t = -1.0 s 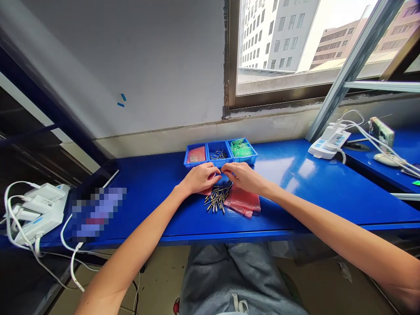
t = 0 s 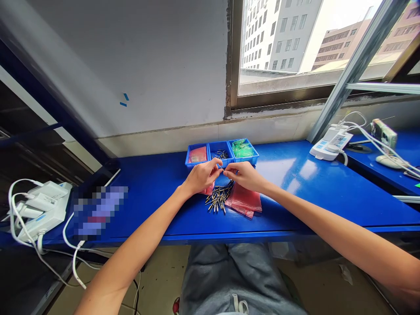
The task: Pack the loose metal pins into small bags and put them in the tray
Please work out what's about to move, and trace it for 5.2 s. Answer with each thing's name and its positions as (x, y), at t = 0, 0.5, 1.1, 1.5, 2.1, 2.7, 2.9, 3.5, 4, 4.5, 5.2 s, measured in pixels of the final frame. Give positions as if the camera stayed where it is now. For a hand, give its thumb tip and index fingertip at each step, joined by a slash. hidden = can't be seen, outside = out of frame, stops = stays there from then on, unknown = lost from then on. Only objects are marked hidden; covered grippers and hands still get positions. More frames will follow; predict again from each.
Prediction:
left hand: (221, 171)/(222, 167) (222, 172)/(224, 172) (224, 170)/(226, 168) (224, 172)/(223, 169) (222, 170)/(224, 165) (222, 171)/(223, 170) (222, 172)/(222, 167) (211, 160)/(212, 158) (219, 175)/(223, 171) (218, 174)/(223, 169) (218, 174)/(223, 173)
right hand: (224, 172)/(226, 178) (225, 169)/(227, 178) (224, 172)/(223, 176) (226, 166)/(227, 173) (226, 170)/(225, 174) (225, 172)/(223, 176) (227, 171)/(224, 173) (235, 154)/(233, 155) (226, 172)/(224, 176) (230, 175)/(220, 174) (230, 176)/(219, 177)

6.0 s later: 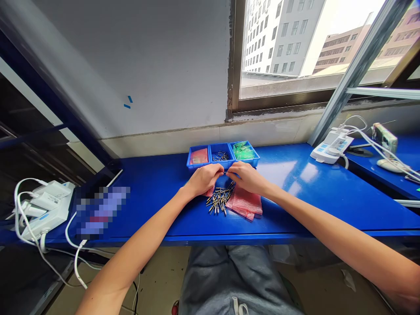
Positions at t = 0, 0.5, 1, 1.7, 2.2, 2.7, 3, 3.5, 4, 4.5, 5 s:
small metal pin: (226, 172) (227, 171) (226, 171) (229, 168) (225, 170) (229, 171) (227, 173) (225, 171) (224, 172) (226, 171) (228, 162)
left hand: (221, 173)/(223, 174) (223, 171)/(226, 170) (224, 174)/(227, 173) (224, 171)/(229, 165) (224, 173)/(224, 170) (227, 180)/(229, 175) (225, 178)/(230, 177) (223, 172)/(224, 170) (224, 174)/(225, 173) (223, 173)/(226, 173) (221, 168)/(223, 162)
right hand: (227, 174)/(227, 178) (226, 175)/(225, 179) (225, 169)/(228, 178) (228, 167)/(226, 170) (225, 171)/(225, 174) (231, 170)/(226, 168) (230, 173)/(222, 174) (226, 172)/(228, 177) (225, 171)/(228, 179) (228, 171)/(224, 174) (234, 163)/(232, 166)

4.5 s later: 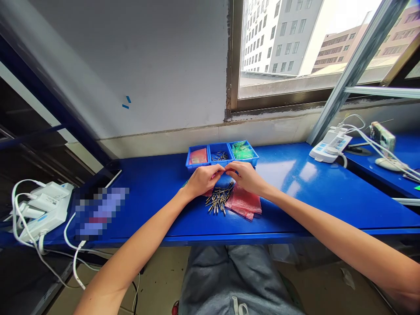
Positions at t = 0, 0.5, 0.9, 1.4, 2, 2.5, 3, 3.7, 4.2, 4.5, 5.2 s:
small metal pin: (225, 171) (227, 161) hidden hidden hidden hidden hidden hidden hidden hidden hidden
small metal pin: hidden hidden hidden hidden hidden hidden hidden hidden hidden (225, 182) (223, 171)
left hand: (222, 173)/(225, 172) (220, 168)/(222, 162) (218, 170)/(222, 166) (213, 168)/(219, 161) (209, 163)/(215, 160) (211, 163)/(216, 162) (215, 168)/(221, 164) (227, 195)/(225, 187) (225, 187)/(223, 186) (224, 185)/(222, 186) (221, 173)/(223, 170)
right hand: (227, 171)/(223, 174) (233, 163)/(231, 166) (236, 159)/(235, 164) (236, 159)/(236, 162) (236, 160)/(231, 162) (235, 160)/(231, 164) (228, 170)/(227, 170) (229, 183)/(229, 185) (228, 179)/(228, 182) (227, 178)/(229, 181) (227, 174)/(227, 179)

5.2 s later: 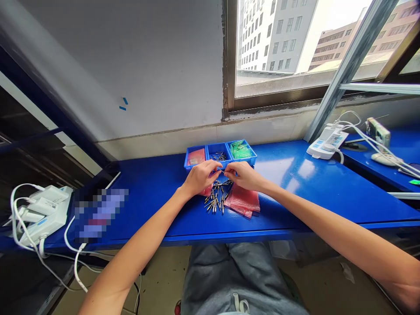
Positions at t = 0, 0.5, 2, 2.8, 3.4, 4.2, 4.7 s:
right hand: (225, 174)/(226, 178) (221, 175)/(227, 181) (225, 172)/(225, 177) (225, 169)/(225, 175) (225, 171)/(224, 174) (234, 159)/(233, 162) (227, 178)/(226, 179)

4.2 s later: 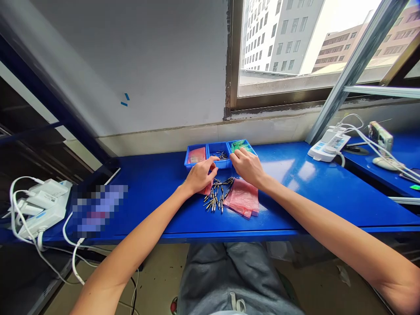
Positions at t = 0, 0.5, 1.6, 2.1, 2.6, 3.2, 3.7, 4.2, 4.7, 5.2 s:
small metal pin: hidden hidden hidden hidden (232, 178) (225, 168) stops
left hand: (216, 168)/(221, 161) (219, 178)/(221, 177) (221, 178)/(222, 179) (220, 178)/(222, 178) (220, 178)/(222, 178) (222, 175)/(222, 178) (221, 169)/(220, 171) (221, 172)/(223, 171) (219, 172)/(222, 171) (224, 172)/(226, 170)
right hand: (234, 159)/(234, 162) (227, 177)/(226, 178) (229, 180)/(228, 183) (227, 180)/(227, 182) (227, 178)/(226, 181) (225, 168)/(226, 169) (223, 174)/(224, 176) (223, 173)/(226, 179) (224, 169)/(224, 174) (223, 172)/(223, 176)

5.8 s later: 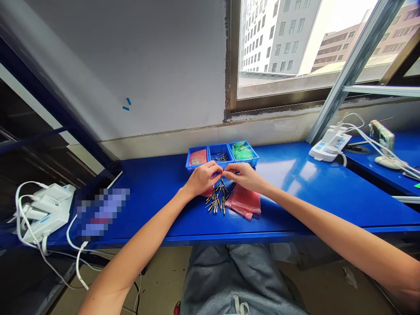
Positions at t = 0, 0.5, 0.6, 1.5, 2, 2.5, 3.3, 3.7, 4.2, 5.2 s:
small metal pin: (223, 172) (224, 172) (225, 171) (225, 170) (229, 164) hidden hidden hidden hidden hidden
small metal pin: hidden hidden hidden hidden hidden hidden (224, 180) (225, 176) (224, 172) (223, 173)
left hand: (222, 174)/(222, 174) (222, 173)/(225, 172) (223, 173)/(225, 171) (223, 173)/(225, 171) (217, 167)/(218, 163) (214, 167)/(218, 163) (221, 183)/(224, 182) (222, 178)/(224, 176) (225, 174)/(222, 171) (221, 173)/(223, 172)
right hand: (222, 172)/(225, 179) (225, 174)/(224, 177) (225, 173)/(224, 177) (226, 173)/(224, 177) (232, 163)/(231, 167) (232, 162)/(232, 165) (227, 182)/(226, 183) (226, 181)/(225, 182) (225, 177)/(223, 180) (224, 175)/(226, 178)

